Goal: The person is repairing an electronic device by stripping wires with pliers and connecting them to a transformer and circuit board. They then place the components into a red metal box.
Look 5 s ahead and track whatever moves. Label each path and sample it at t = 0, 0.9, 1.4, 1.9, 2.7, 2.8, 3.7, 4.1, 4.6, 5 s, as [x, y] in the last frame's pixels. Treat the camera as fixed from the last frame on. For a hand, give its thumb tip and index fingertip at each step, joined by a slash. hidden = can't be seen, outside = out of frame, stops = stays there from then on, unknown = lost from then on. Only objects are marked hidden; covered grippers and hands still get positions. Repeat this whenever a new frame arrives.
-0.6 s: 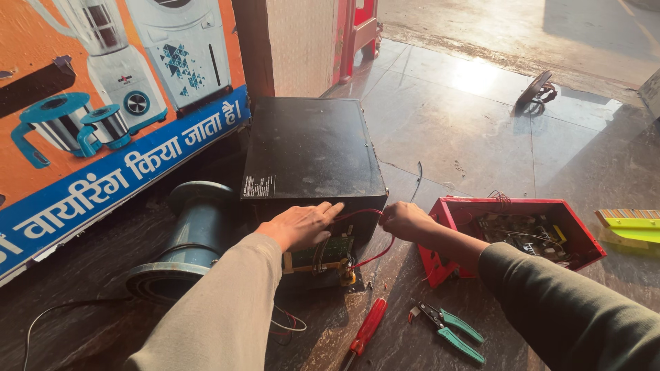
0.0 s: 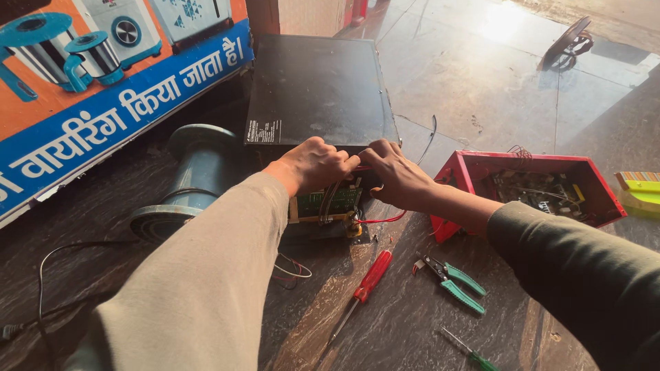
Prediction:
thick red wire: [394, 216] [396, 178] [396, 178] [381, 177] [382, 182] [392, 176] [369, 211] [381, 211] [390, 205] [395, 201]
thin multicolored wire bundle with white connector: [293, 271] [288, 267] [303, 249] [349, 165] [359, 179] [364, 176] [355, 184] [357, 184] [363, 163] [366, 161]
left hand: [344, 170]/[345, 162] [281, 268]/[285, 250] [320, 224]/[313, 229] [349, 132]/[348, 159] [346, 188]/[352, 178] [338, 195]/[344, 175] [324, 217]/[328, 204] [331, 218]/[343, 190] [347, 206]/[353, 185] [358, 163]/[360, 188]
right hand: [365, 190]/[358, 157] [364, 223]/[340, 183] [364, 247]/[353, 204] [377, 166]/[373, 186] [372, 181]/[379, 176] [382, 176]/[388, 170] [371, 198]/[361, 183] [376, 182]/[367, 184] [385, 146]/[379, 156] [398, 145]/[389, 152]

